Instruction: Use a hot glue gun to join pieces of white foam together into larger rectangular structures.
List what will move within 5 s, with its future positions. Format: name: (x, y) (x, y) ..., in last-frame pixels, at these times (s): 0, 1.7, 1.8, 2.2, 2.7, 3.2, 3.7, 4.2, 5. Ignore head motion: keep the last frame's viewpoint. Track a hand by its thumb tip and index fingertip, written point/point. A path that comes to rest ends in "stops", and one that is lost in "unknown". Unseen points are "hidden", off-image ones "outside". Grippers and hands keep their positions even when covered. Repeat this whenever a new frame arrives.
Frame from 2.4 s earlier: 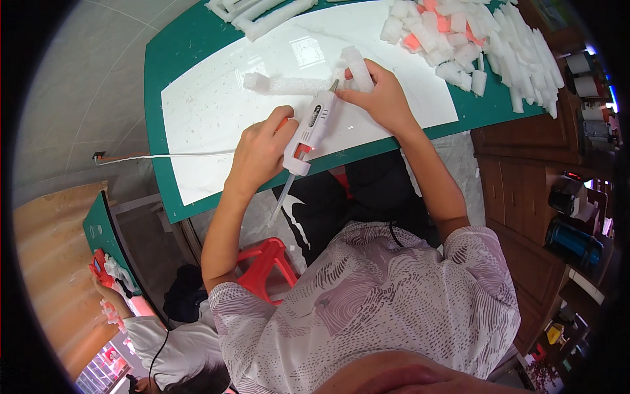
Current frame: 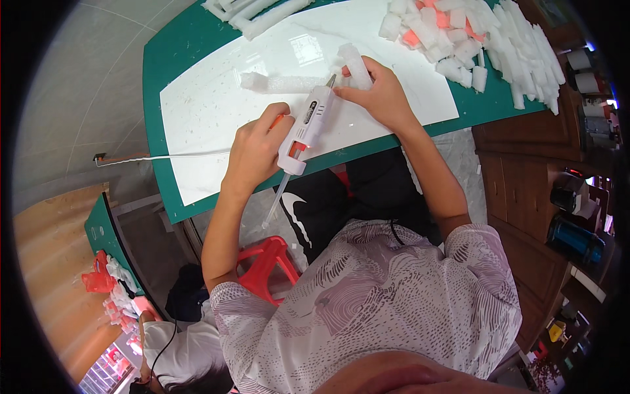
white hot glue gun: (306, 126) (306, 125) (305, 125) (305, 115) (307, 122) (238, 132) (229, 134) (230, 133) (200, 121)
U-shaped white foam piece: (290, 85) hidden (291, 84) (288, 85) (291, 84) (303, 85) stops
left hand: (290, 138)/(288, 124) (289, 138)/(288, 124) (292, 138)/(287, 124) (295, 130)/(288, 115) (298, 137)/(291, 121) (246, 140)/(241, 124) (236, 147)/(226, 137) (235, 148)/(224, 141) (201, 135)/(191, 120)

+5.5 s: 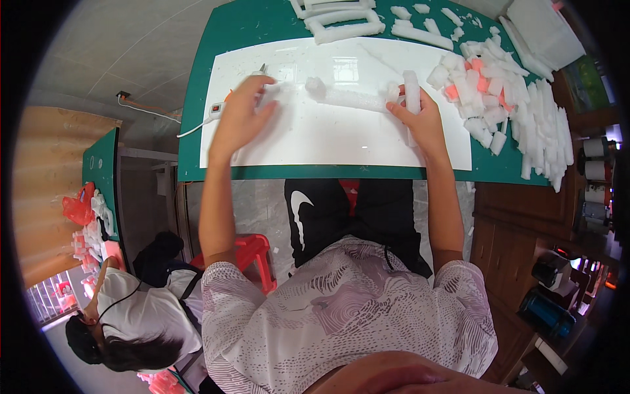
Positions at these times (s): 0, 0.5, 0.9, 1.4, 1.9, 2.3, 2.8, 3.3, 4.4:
long white foam strip: (412, 96) (416, 94) (441, 79) (381, 53) (376, 55) (366, 64) (355, 82) (351, 91) (361, 91)
left hand: (273, 105)/(271, 82) (322, 104)/(316, 89) (320, 113)/(312, 97) (323, 112)/(314, 97) (323, 113)/(315, 96) (323, 112)/(316, 96) (325, 111)/(317, 94) (328, 111)/(320, 96) (324, 89)/(322, 88)
right hand: (388, 104)/(396, 94) (394, 104)/(400, 86) (437, 85)/(433, 58) (380, 71)/(373, 39) (376, 70)/(368, 40) (371, 82)/(360, 52) (366, 91)/(340, 68) (361, 96)/(330, 77) (376, 68)/(372, 62)

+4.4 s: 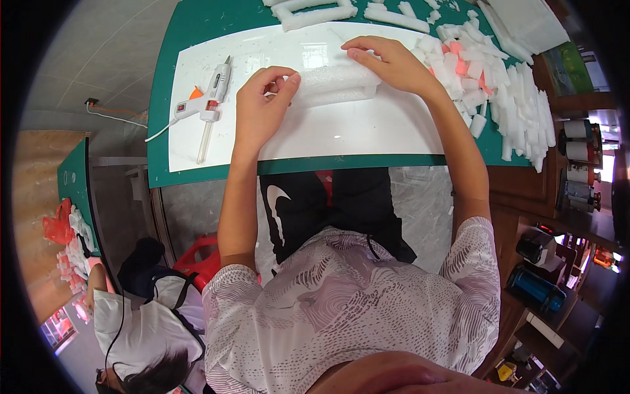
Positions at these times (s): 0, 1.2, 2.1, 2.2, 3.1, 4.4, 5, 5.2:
U-shaped white foam piece: (335, 97) (333, 96) (333, 96) (334, 96) (330, 96) (337, 83) (317, 92) (321, 93)
long white foam strip: (335, 78) (335, 77) (334, 78) (334, 78) (330, 76) (334, 51) (313, 59) (315, 61)
left hand: (295, 78)/(293, 77) (294, 78)/(292, 76) (294, 78)/(292, 75) (294, 78)/(293, 75) (293, 76)/(291, 72) (305, 91)/(305, 34) (292, 103)/(292, 51) (293, 106)/(291, 52)
right hand: (351, 54)/(346, 48) (371, 90)/(362, 58) (371, 89)/(362, 62) (372, 88)/(363, 62) (370, 89)/(362, 63) (365, 93)/(358, 37) (353, 101)/(344, 52) (353, 102)/(345, 54)

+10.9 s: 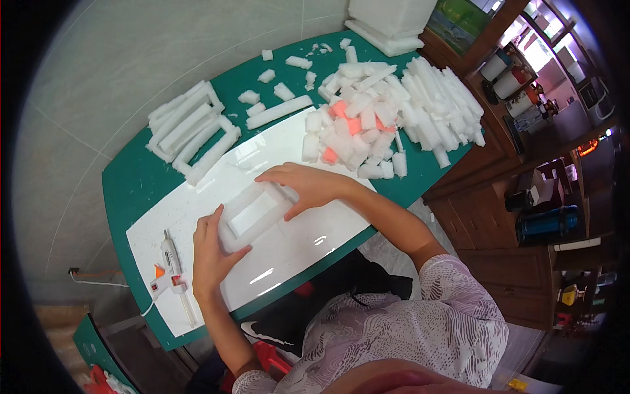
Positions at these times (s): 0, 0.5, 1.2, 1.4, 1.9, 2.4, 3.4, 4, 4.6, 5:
white hot glue gun: (173, 268) (173, 268) (173, 268) (173, 268) (173, 268) (173, 260) (160, 284) stops
U-shaped white foam piece: (260, 226) (268, 216) (212, 182) (187, 131) (203, 139) stops
long white foam strip: (244, 200) (245, 194) (182, 164) (163, 118) (184, 119) stops
left hand: (245, 251)/(220, 205) (245, 244)/(221, 200) (198, 215)/(165, 178) (175, 163)/(146, 133) (157, 156)/(138, 130) (162, 285)/(154, 267) (161, 306)/(148, 297) (166, 326)/(152, 318) (232, 278)/(227, 271) (232, 278)/(226, 271)
right hand: (289, 216)/(257, 179) (291, 211)/(259, 175) (279, 186)/(263, 138) (281, 172)/(269, 140) (280, 175)/(267, 158) (280, 179)/(268, 165) (280, 177)/(268, 169) (286, 177)/(272, 163) (397, 179)/(396, 163) (411, 184)/(414, 164)

